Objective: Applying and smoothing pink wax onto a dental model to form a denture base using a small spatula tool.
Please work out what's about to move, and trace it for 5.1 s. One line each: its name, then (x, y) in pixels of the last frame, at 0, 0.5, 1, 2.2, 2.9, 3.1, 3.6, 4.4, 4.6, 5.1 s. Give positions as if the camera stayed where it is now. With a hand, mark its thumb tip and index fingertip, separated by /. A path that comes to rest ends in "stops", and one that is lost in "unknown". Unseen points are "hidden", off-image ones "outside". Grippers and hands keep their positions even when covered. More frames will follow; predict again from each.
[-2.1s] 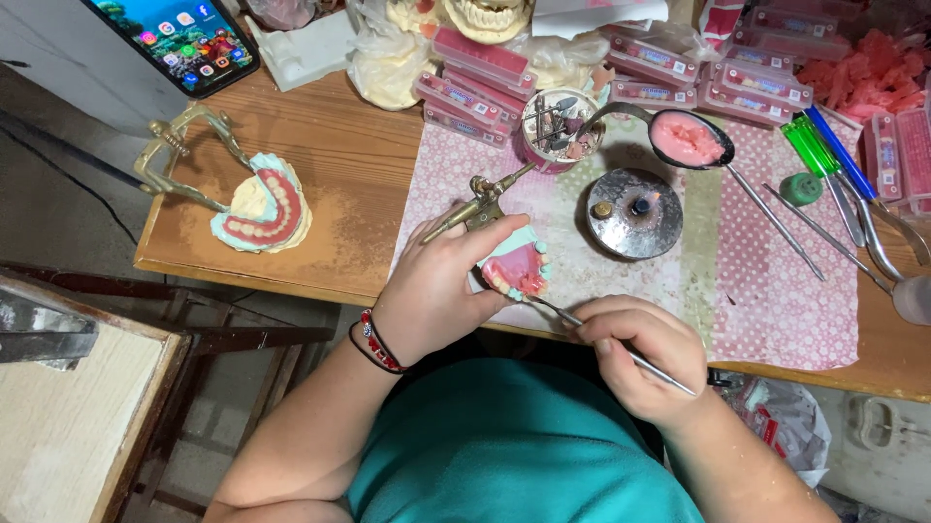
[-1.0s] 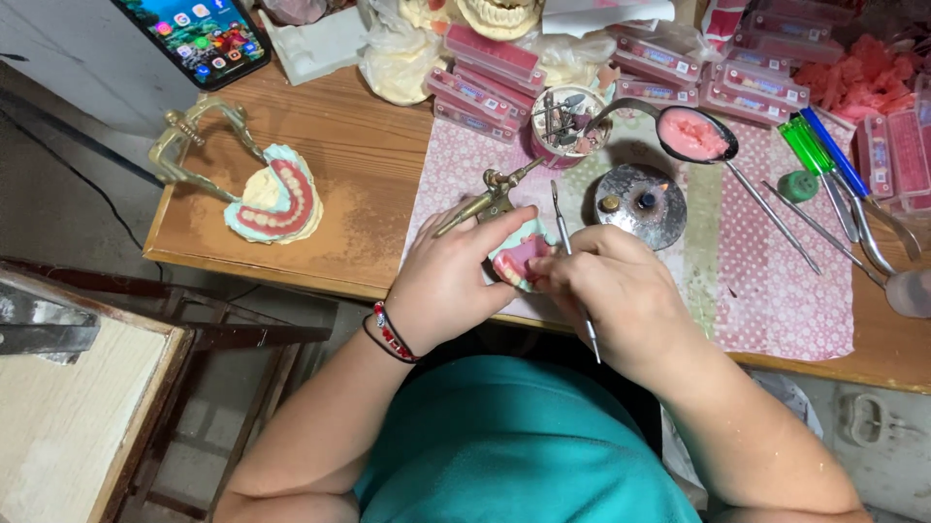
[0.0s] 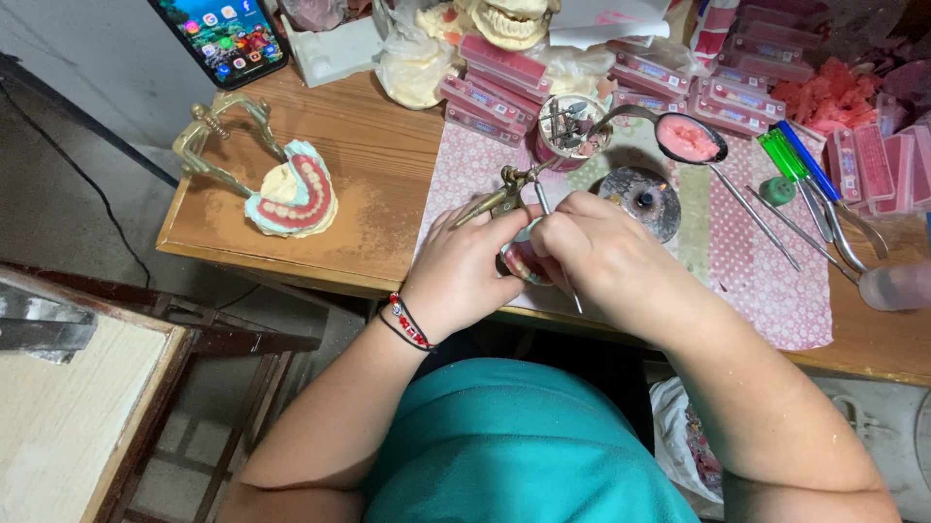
upper dental model with pink wax on brass articulator arm: (521, 253) (536, 245) (540, 239) (580, 206) (582, 204) (576, 198) (569, 197) (580, 208) (582, 209) (583, 201)
metal wax spatula: (556, 240) (820, 87) (813, 85) (730, 231) (746, 249) (700, 285) (775, 245) (750, 201) (751, 200) (774, 199)
left hand: (519, 280)/(536, 215) (529, 277)/(551, 204) (538, 276)/(547, 202) (574, 243)/(589, 161) (579, 239)/(593, 162) (576, 232)/(580, 153) (575, 237)/(577, 159) (572, 243)/(575, 175) (576, 241)/(581, 171) (581, 239)/(579, 164)
right hand: (538, 251)/(552, 257) (744, 127)/(804, 113) (739, 122)/(797, 105) (736, 227)/(719, 214) (734, 243)/(717, 237) (711, 274)/(671, 296) (760, 230)/(719, 232) (753, 202)/(737, 184) (755, 198)/(739, 183) (782, 192)/(760, 184)

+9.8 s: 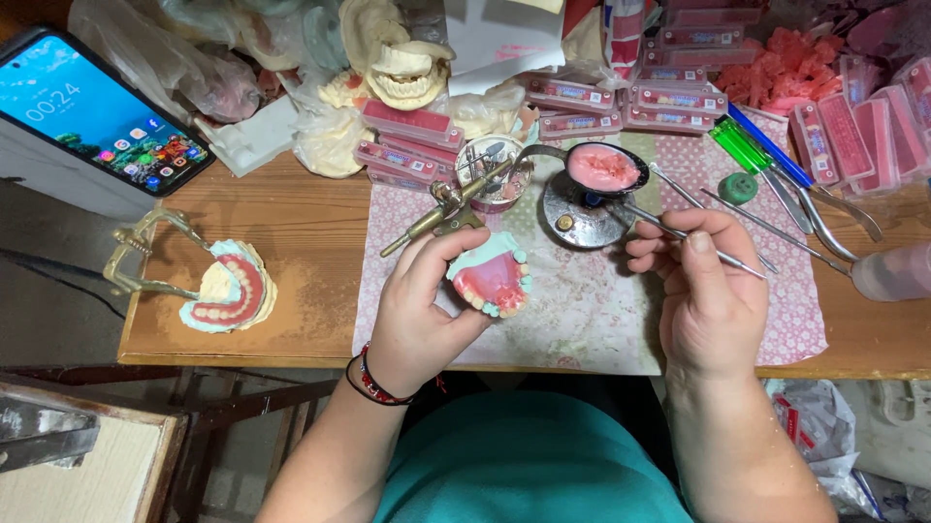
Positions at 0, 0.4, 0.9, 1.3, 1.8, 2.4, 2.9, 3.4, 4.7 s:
metal wax spatula: (687, 237) (685, 238) (599, 328) (596, 332) (594, 333) (608, 327) (604, 328) (608, 318) (592, 338)
left hand: (500, 300)/(481, 237) (497, 296)/(478, 235) (492, 299)/(472, 234) (487, 297)/(467, 235) stops
right hand: (695, 233)/(675, 223) (693, 233)/(676, 221) (602, 354)/(571, 326) (603, 355)/(567, 329) (602, 354)/(568, 331) (612, 343)/(578, 321) (611, 343)/(579, 324) (609, 332)/(579, 315) (602, 357)/(566, 336)

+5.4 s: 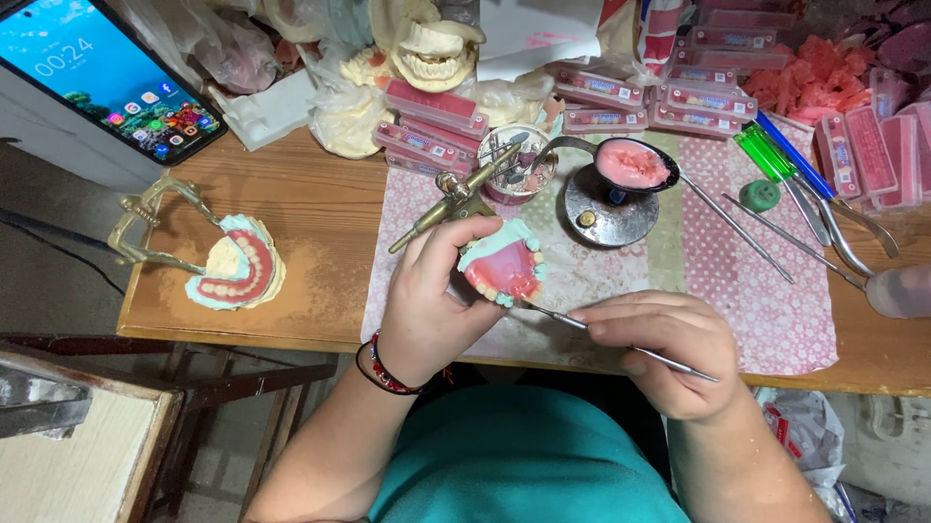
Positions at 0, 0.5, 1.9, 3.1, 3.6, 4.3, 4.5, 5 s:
right hand: (623, 363)/(586, 334) (618, 357)/(583, 329) (623, 342)/(591, 321) (604, 344)/(579, 317) (607, 366)/(579, 335) stops

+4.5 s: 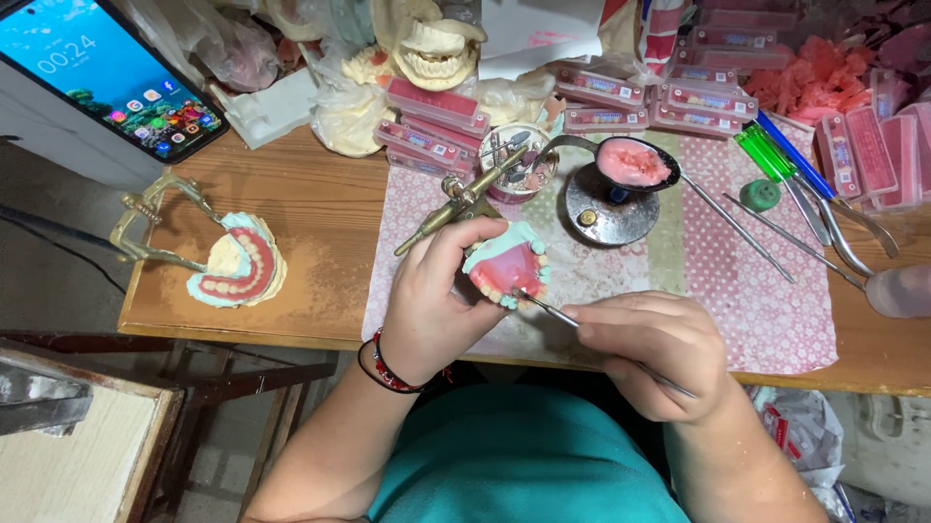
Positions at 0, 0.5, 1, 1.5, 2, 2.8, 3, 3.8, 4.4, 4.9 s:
metal wax spatula: (605, 341) (605, 341) (607, 344) (607, 334) (614, 346) (627, 350) (631, 346) (689, 312) (757, 222) (746, 223)
left hand: (510, 289)/(500, 227) (510, 292)/(501, 229) (512, 291)/(506, 228) (513, 293)/(509, 230) (512, 289)/(507, 228) (512, 292)/(508, 225) (512, 291)/(508, 226) (502, 292)/(505, 216) (512, 298)/(488, 228) (529, 297)/(499, 223)
right hand: (610, 369)/(578, 335) (605, 367)/(577, 339) (607, 369)/(578, 341) (607, 360)/(578, 327) (620, 375)/(581, 337) (632, 372)/(598, 346) (634, 366)/(601, 340) (706, 331)/(662, 296) (780, 216)/(746, 205) (763, 221)/(730, 208)

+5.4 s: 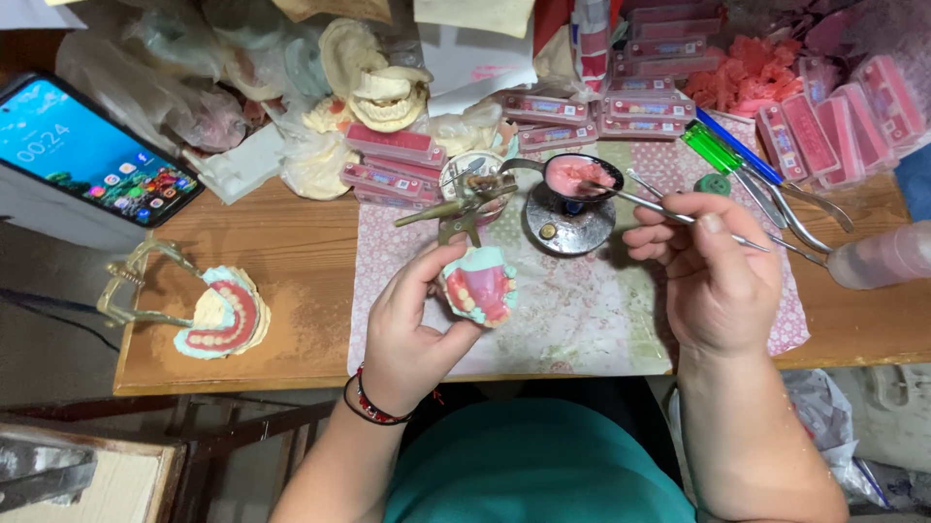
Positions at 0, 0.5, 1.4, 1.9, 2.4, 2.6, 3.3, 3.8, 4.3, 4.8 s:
metal wax spatula: (676, 216) (607, 291) (607, 294) (676, 217) (689, 225) (625, 276) (599, 297) (600, 298) (601, 308) (604, 312)
left hand: (491, 311)/(459, 251) (475, 310)/(466, 251) (486, 312)/(465, 250) (488, 317)/(465, 247) (493, 315)/(465, 249) (484, 314)/(464, 249) (479, 319)/(465, 250) (478, 318)/(466, 250) (475, 324)/(468, 250) (471, 323)/(469, 251)
right hand: (700, 218)/(670, 202) (631, 296)/(606, 284) (626, 304)/(599, 292) (700, 207)/(673, 203) (706, 225)/(679, 213) (657, 279)/(629, 269) (618, 307)/(593, 293) (615, 305)/(587, 296) (615, 316)/(585, 308) (615, 321)/(585, 317)

